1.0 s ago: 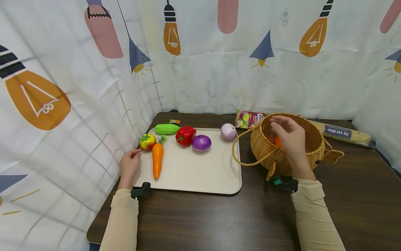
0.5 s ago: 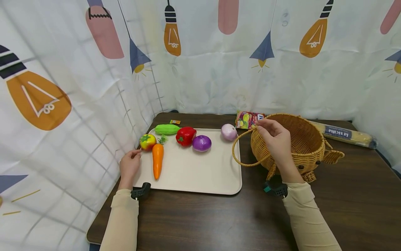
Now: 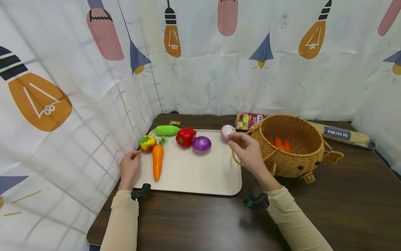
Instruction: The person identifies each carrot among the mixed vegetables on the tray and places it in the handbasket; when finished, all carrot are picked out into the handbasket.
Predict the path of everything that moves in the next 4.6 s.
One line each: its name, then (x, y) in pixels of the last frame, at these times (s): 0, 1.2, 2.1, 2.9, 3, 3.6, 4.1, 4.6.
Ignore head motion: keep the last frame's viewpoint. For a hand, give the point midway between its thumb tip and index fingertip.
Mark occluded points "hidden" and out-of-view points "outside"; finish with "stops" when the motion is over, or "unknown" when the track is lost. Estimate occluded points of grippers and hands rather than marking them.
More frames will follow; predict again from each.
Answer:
large orange toy carrot with green leaves: (157, 160) (157, 160) (157, 160) (158, 159) (158, 159) (163, 158) (170, 155) (175, 152)
right hand: (223, 140) (167, 166) (147, 167) (147, 167) (148, 167) (157, 166) (167, 161) (175, 156)

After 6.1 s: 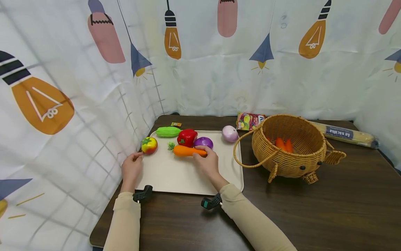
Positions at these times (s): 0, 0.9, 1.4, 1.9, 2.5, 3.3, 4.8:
large orange toy carrot with green leaves: (189, 151) (203, 142) (216, 135) (236, 124) (253, 116) (283, 113) (291, 139)
right hand: (188, 152) (205, 142) (219, 136) (239, 125) (257, 117) (290, 112) (314, 116)

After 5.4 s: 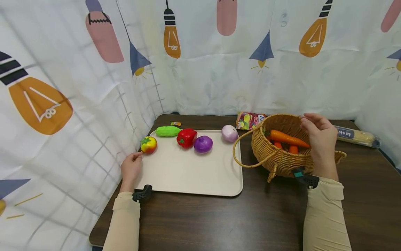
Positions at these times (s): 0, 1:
right hand: (300, 116) (275, 119)

